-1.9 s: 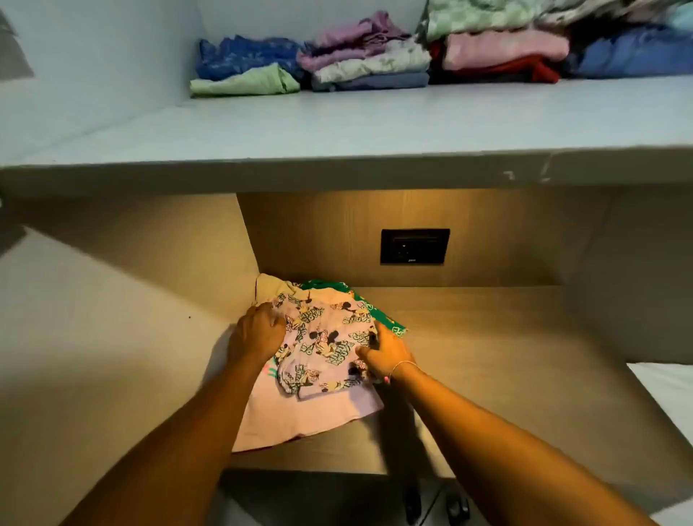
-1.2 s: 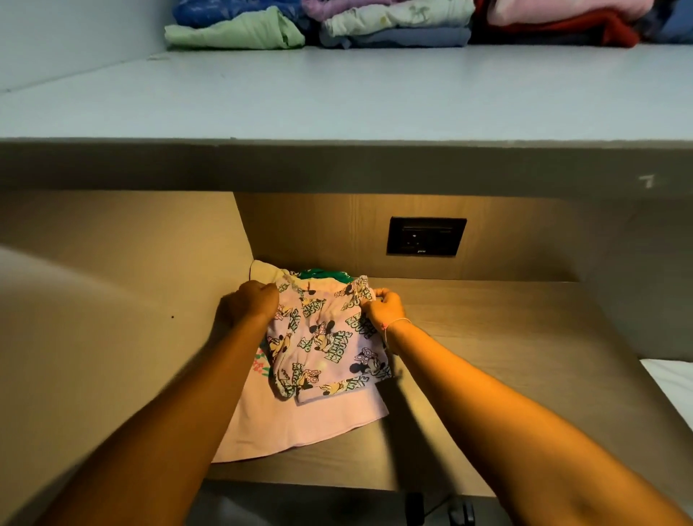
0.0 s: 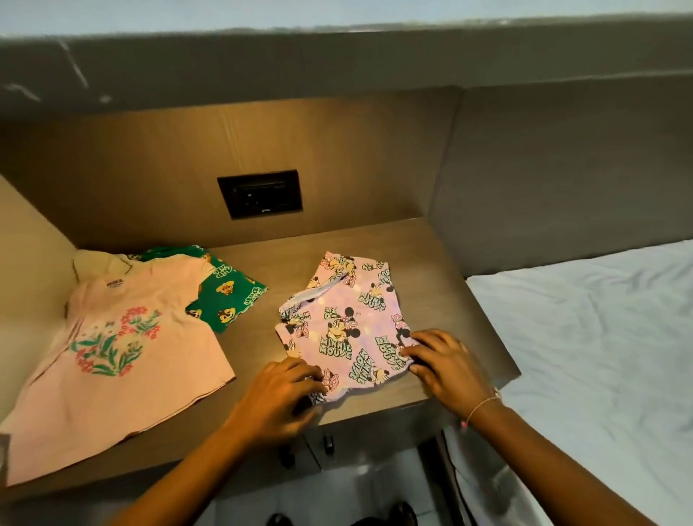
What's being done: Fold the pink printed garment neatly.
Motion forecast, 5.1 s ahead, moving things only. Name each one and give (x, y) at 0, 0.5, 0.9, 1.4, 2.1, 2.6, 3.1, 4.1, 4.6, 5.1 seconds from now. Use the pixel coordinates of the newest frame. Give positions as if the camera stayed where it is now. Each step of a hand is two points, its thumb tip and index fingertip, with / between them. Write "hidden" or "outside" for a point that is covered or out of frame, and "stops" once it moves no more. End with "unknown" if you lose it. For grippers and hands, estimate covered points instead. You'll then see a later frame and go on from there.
pink Minnie Mouse print shorts: (346, 328) (361, 337) (348, 329) (348, 330) (357, 324) (362, 319) (338, 329) (334, 334) (360, 334) (460, 330)
left hand: (325, 411)/(329, 388) (353, 326)/(351, 300) (295, 305)/(279, 270) (321, 413)/(323, 384) (323, 282)/(325, 280) (346, 330)/(338, 300) (330, 395)/(334, 346) (319, 312)/(299, 303) (339, 326)/(329, 321) (443, 333)/(425, 298)
right hand: (410, 366)/(403, 349) (406, 385)/(405, 372) (404, 380)/(403, 373) (404, 379)/(404, 371) (416, 310)/(416, 311) (394, 343)/(391, 324) (360, 416)/(355, 361) (352, 325)/(359, 301) (376, 343)/(391, 332) (474, 340)/(496, 317)

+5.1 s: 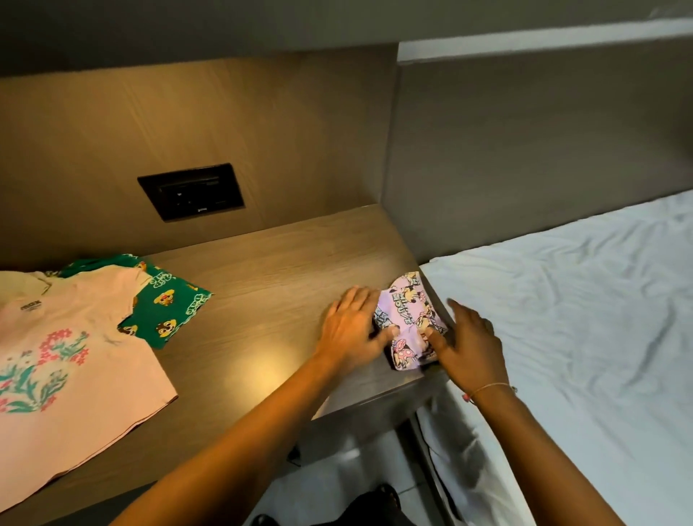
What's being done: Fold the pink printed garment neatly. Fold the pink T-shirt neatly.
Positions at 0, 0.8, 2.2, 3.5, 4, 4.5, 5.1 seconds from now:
pink Minnie Mouse print shorts: (409, 321) (396, 308) stops
pink floral T-shirt: (54, 374) (54, 374) (80, 348) (246, 344) (252, 360) (256, 349) (250, 351)
left hand: (396, 324)/(378, 288) (242, 361)/(215, 328) outside (137, 433)/(144, 431) (115, 363)/(126, 363) (176, 336)/(176, 309) (165, 338)/(163, 327)
right hand: (427, 328)/(448, 302) (344, 318)/(332, 276) (197, 204)/(165, 199) (338, 402)/(339, 397) (326, 318)/(329, 325) (301, 308)/(291, 286) (304, 307)/(301, 302)

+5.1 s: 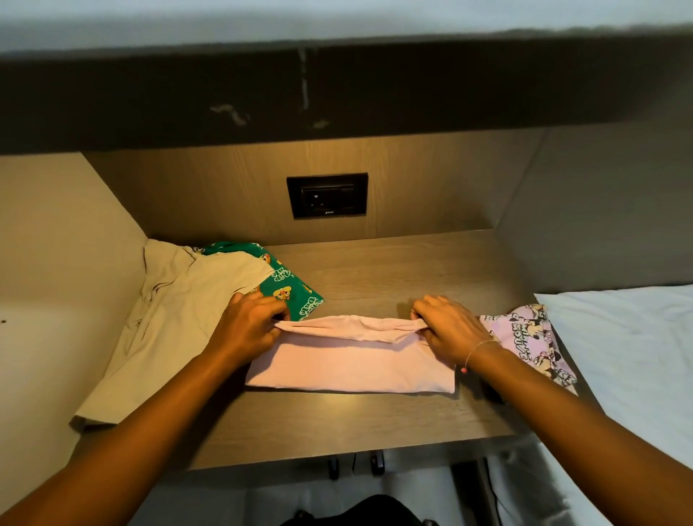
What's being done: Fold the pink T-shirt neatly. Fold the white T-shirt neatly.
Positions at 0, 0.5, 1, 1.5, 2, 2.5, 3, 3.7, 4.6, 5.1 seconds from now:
pink floral T-shirt: (352, 356) (355, 369) (403, 345) (433, 360) (443, 393) (433, 394) (393, 365) (564, 351) (559, 352) (549, 355)
left hand: (285, 327)/(286, 318) (270, 341)/(271, 325) (353, 268)/(356, 262) (384, 359)/(394, 332) (402, 452)/(408, 434) (371, 334)/(380, 337) (364, 327)/(351, 319) (498, 313)/(485, 293) (512, 371)/(492, 312) (195, 417)/(175, 403)
right hand: (417, 325)/(415, 320) (419, 338)/(412, 327) (448, 388)/(448, 385) (438, 464)/(432, 403) (447, 451)/(427, 427) (402, 327)/(410, 325) (386, 351)/(399, 347) (542, 336)/(567, 313) (533, 348)/(550, 307) (250, 356)/(237, 323)

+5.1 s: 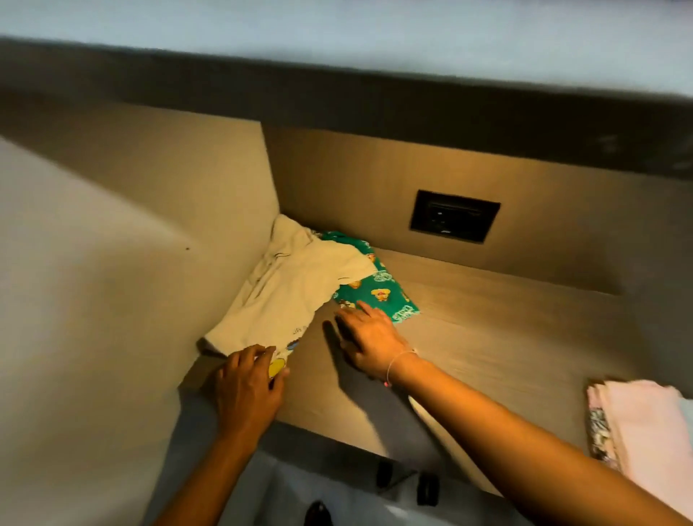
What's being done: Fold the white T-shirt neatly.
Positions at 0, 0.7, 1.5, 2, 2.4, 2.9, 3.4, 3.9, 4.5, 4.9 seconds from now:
cream white T-shirt: (284, 291) (257, 297) (463, 304) (452, 376) (446, 373) (458, 377) (462, 386) (473, 321) (447, 397) (440, 395)
green printed pants: (374, 284) (374, 284) (374, 284) (374, 284) (374, 284) (374, 284) (374, 284) (374, 284) (374, 284) (329, 280)
left hand: (283, 376)/(271, 358) (202, 276)/(205, 275) (372, 313)/(371, 314) (430, 367)/(429, 336) (406, 351)/(406, 335) (436, 349)/(432, 346) (387, 342)/(390, 340) (359, 328)/(375, 309) (424, 370)/(418, 333) (374, 333)/(367, 303)
right hand: (342, 340)/(338, 307) (355, 261)/(344, 248) (596, 374)/(569, 343) (502, 402)/(508, 361) (510, 379)/(508, 358) (508, 375)/(508, 373) (560, 360)/(558, 363) (576, 391)/(568, 372) (494, 397)/(510, 361) (493, 397)/(512, 362)

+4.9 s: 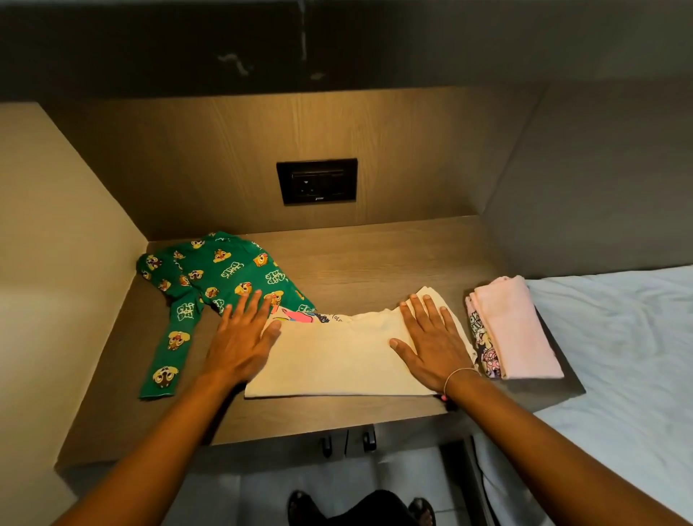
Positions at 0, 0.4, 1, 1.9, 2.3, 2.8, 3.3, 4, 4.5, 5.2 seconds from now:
cream white T-shirt: (355, 352) (352, 354) (358, 353) (355, 351) (348, 327) (342, 325) (346, 359) (334, 331) (359, 321) (521, 322)
green printed pants: (211, 282) (177, 282) stops
left hand: (275, 320)/(263, 292) (205, 303)/(195, 289) (296, 323)/(293, 308) (324, 375)/(309, 342) (323, 291)/(321, 271) (354, 425)/(355, 368) (347, 407)/(347, 396) (317, 309)/(300, 287) (346, 307)/(339, 275) (521, 338)/(497, 279)
right hand: (395, 337)/(405, 301) (395, 336)/(401, 300) (412, 321)/(405, 303) (431, 374)/(405, 344) (397, 385)/(381, 360) (388, 431)/(374, 385) (392, 404)/(390, 392) (342, 306)/(357, 295) (374, 318)/(380, 303) (532, 314)/(551, 284)

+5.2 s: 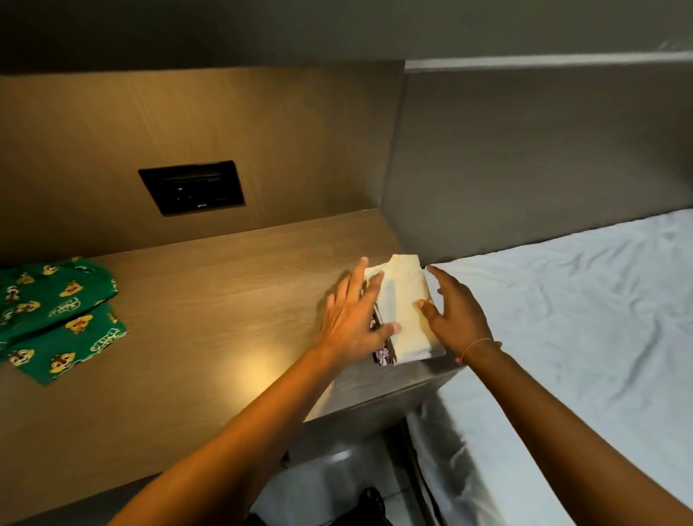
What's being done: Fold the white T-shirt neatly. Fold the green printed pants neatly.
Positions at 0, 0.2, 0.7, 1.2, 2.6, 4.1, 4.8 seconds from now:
cream white T-shirt: (404, 307) (402, 312) (371, 300) stops
green printed pants: (56, 314) (56, 314) (56, 314) (85, 343) (201, 248) (256, 327) (271, 335)
left hand: (403, 322)/(380, 269) (403, 346)/(382, 282) (286, 322)/(268, 281) (88, 417)/(95, 399) outside/(7, 205) (195, 326)/(196, 297) (99, 367)/(101, 369)
right hand: (414, 298)/(429, 267) (405, 304)/(408, 270) (347, 290)/(354, 249) (121, 328)/(99, 305) (225, 178)/(225, 181) (293, 355)/(301, 316) (306, 384)/(305, 385)

